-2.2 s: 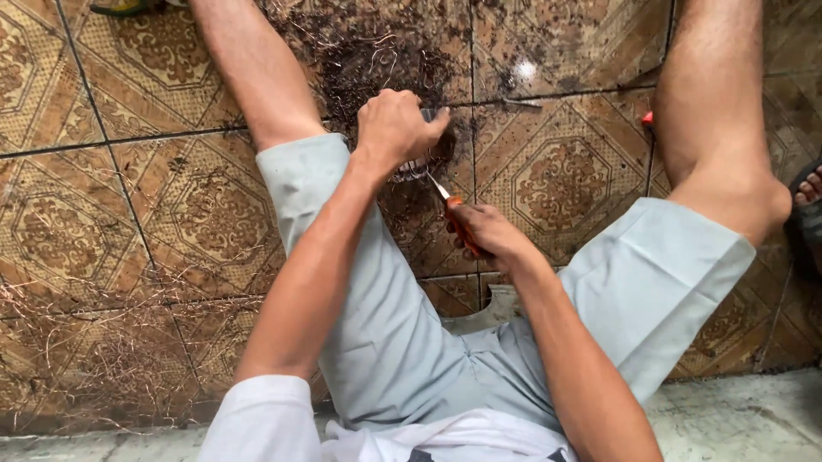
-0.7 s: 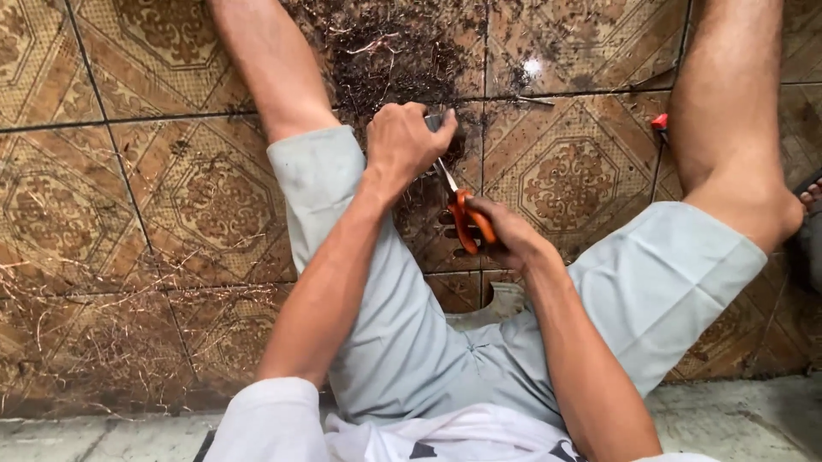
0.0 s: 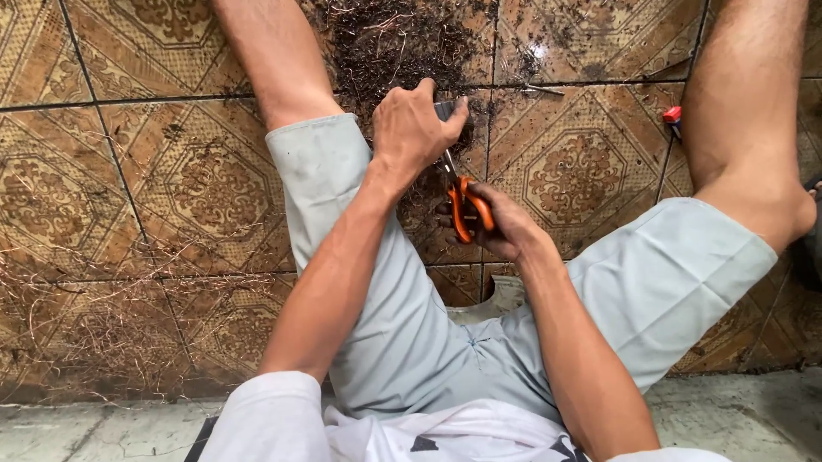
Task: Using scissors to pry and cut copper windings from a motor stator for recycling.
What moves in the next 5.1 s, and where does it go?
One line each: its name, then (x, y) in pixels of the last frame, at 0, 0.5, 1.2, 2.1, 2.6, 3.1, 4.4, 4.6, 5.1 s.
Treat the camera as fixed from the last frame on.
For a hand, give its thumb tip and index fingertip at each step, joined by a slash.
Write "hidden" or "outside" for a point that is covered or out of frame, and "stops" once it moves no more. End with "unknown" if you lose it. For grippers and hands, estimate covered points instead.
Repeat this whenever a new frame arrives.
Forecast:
orange-handled needle-nose pliers: (462, 196) (453, 180) (432, 190) (461, 195) (458, 190) (452, 181) (451, 177) stops
grey motor stator with copper windings: (429, 127) (430, 116) (421, 113) (424, 112) (426, 113) (433, 114) stops
left hand: (464, 100)/(432, 116) (462, 89)/(430, 113) (454, 83)/(425, 110) (454, 81)/(424, 108) (456, 80)/(424, 107) (468, 87)/(435, 114) stops
right hand: (468, 185)/(457, 191) (445, 195)/(453, 184) (431, 200)/(430, 207) (461, 184)/(453, 197) (458, 180)/(448, 198) (445, 201)/(458, 192) (452, 189)/(453, 190) (456, 191)/(452, 182) (456, 192)/(459, 171)

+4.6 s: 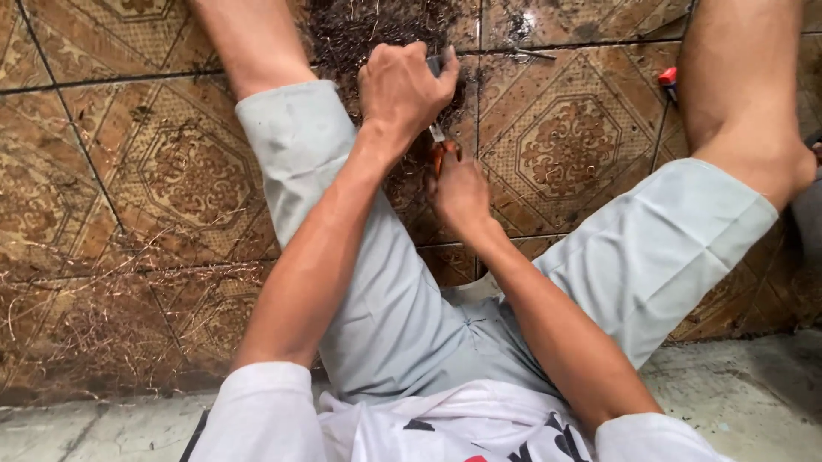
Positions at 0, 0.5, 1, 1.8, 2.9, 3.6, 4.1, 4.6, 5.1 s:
orange-handled needle-nose pliers: (442, 153) (440, 147) (440, 154) (440, 141) (434, 142) (433, 132) (434, 126) (428, 133) (436, 152)
right hand: (445, 167)/(440, 158) (445, 169)/(447, 146) (448, 144)/(433, 161) (445, 159)/(450, 130) (434, 143)/(437, 153) (432, 154)/(437, 137) (441, 154)/(436, 131) (432, 153)/(435, 136) (424, 143)/(423, 154)

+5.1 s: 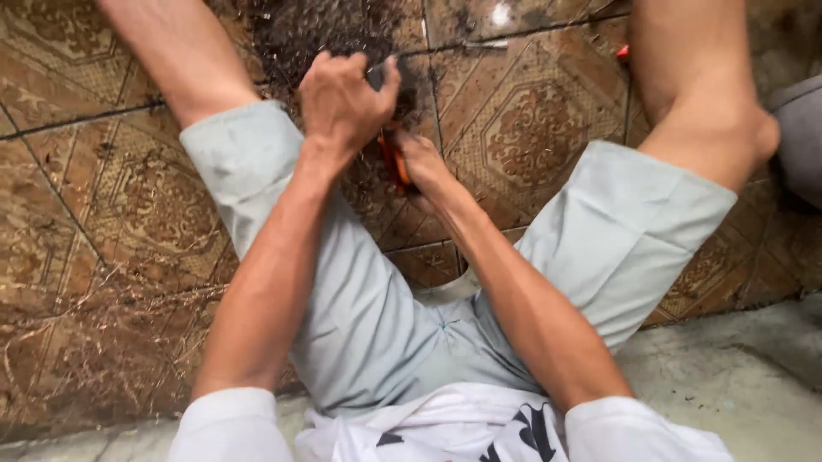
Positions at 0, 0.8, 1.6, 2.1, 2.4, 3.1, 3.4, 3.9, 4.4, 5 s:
orange-handled needle-nose pliers: (394, 154) (428, 201) (383, 126) (384, 159) (402, 168) (405, 154) (409, 170) (417, 200) (406, 152) (405, 150)
grey motor stator with copper windings: (363, 89) (350, 58) (364, 75) (366, 73) (368, 83) (372, 93) (381, 79) (369, 78) (351, 75) (355, 75)
left hand: (388, 59)/(361, 93) (352, 15)/(332, 49) (396, 46)/(361, 38) (398, 52)/(364, 40) (398, 54)/(363, 50) (411, 77)/(366, 73) (417, 67)/(368, 71) (404, 58)/(352, 58) (383, 45)/(346, 57) (390, 51)/(354, 44)
right hand: (381, 147)/(381, 157) (419, 203)/(424, 220) (378, 122)/(377, 145) (379, 163)/(379, 180) (399, 155)/(393, 172) (401, 137)/(397, 151) (367, 202)/(365, 208) (409, 194)/(416, 213) (403, 140)/(404, 154) (404, 138)/(401, 156)

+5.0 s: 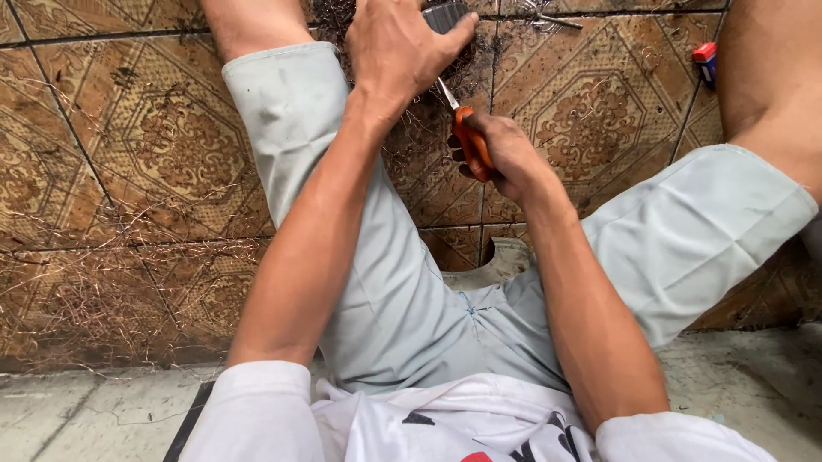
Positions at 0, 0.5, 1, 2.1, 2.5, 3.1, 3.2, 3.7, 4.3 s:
orange-handled needle-nose pliers: (465, 127) (431, 108) (471, 124) (467, 220) (506, 192) (464, 128) (458, 127) (505, 168) (467, 132)
grey motor stator with copper windings: (426, 36) (433, 32) (431, 28) (427, 20) (433, 44) (432, 56) (433, 52) (436, 46) (436, 46)
left hand: (473, 14)/outside (482, 11)/(426, 14) (476, 1)/(420, 25) outside/(421, 2) (487, 23)/(431, 35) (481, 36)/(425, 41) (482, 32)/(426, 47) (487, 26)/(431, 38) (491, 23)/(431, 36)
right hand: (467, 114)/(458, 133) (422, 121)/(434, 131) (472, 112)/(461, 121) (456, 248)/(466, 227) (502, 189)/(513, 225) (461, 113)/(459, 141) (455, 136)/(461, 159) (495, 170)/(519, 194) (460, 131)/(477, 157)

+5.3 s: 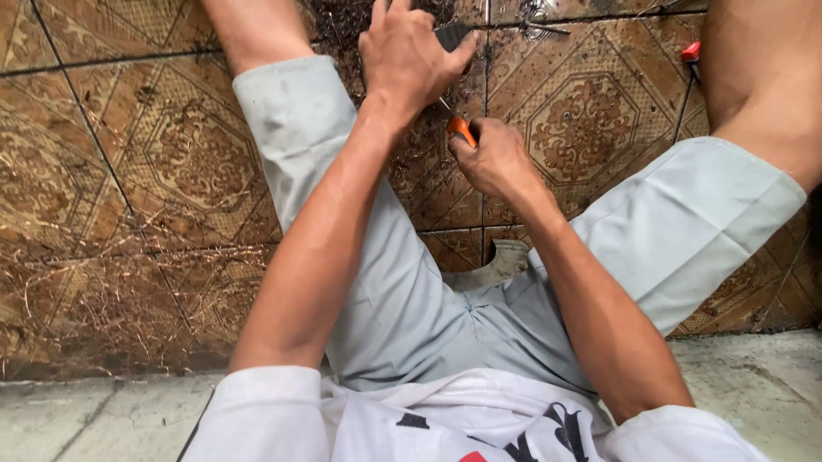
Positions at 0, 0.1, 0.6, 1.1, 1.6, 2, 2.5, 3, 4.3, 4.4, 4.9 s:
orange-handled needle-nose pliers: (460, 130) (457, 122) (484, 148) (484, 127) (484, 122) (460, 126) (438, 127) (460, 140) stops
grey motor stator with copper windings: (433, 55) (431, 52) (427, 56) (428, 58) (424, 63) (426, 63) (421, 57) (430, 72) (413, 53) (415, 56) (418, 58)
left hand: (481, 32)/(428, 47) (479, 30)/(430, 45) (474, 35)/(422, 51) (473, 41)/(421, 54) (474, 44)/(421, 50) (470, 34)/(425, 48) (459, 30)/(417, 58) (472, 46)/(423, 53) (451, 25)/(408, 54) (452, 26)/(406, 54) (455, 33)/(411, 23)
right hand: (457, 136)/(463, 152) (450, 137)/(451, 151) (478, 145)/(493, 174) (475, 116)/(474, 134) (471, 100)/(470, 128) (449, 134)/(466, 154) (435, 147)/(441, 139) (461, 118)/(451, 130) (452, 116)/(456, 139) (461, 117)/(457, 131) (463, 117)/(455, 128)

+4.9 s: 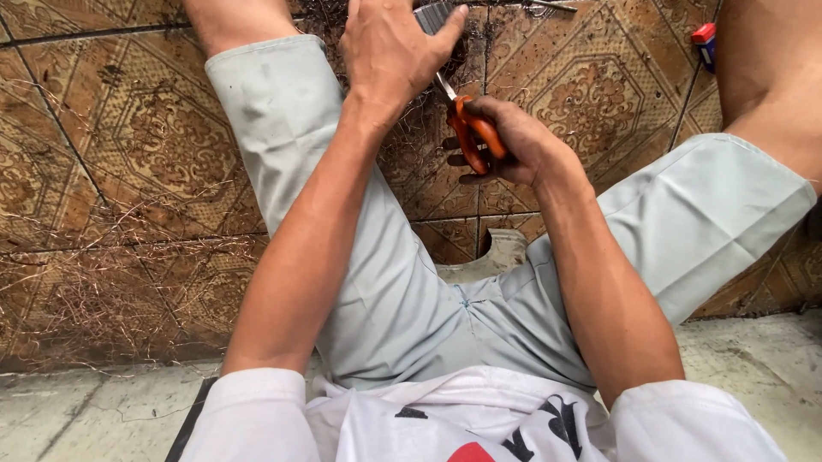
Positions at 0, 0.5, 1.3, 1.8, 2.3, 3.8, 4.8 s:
orange-handled needle-nose pliers: (466, 122) (438, 148) (545, 174) (485, 133) (449, 127) (416, 137) (498, 153)
grey motor stator with copper windings: (420, 36) (430, 37) (427, 67) (433, 61) (429, 45) (421, 43) (411, 10)
left hand: (462, 8)/outside (477, 29)/(421, 32) (479, 46)/(420, 55) (485, 44)/(431, 49) (479, 25)/(425, 43) (463, 10)/(411, 36) outside
right hand: (469, 103)/(459, 115) (430, 157)/(441, 169) (533, 180)/(554, 208) (468, 123)/(505, 152) (447, 135)/(452, 153) (412, 148)/(422, 160) (492, 148)/(484, 169)

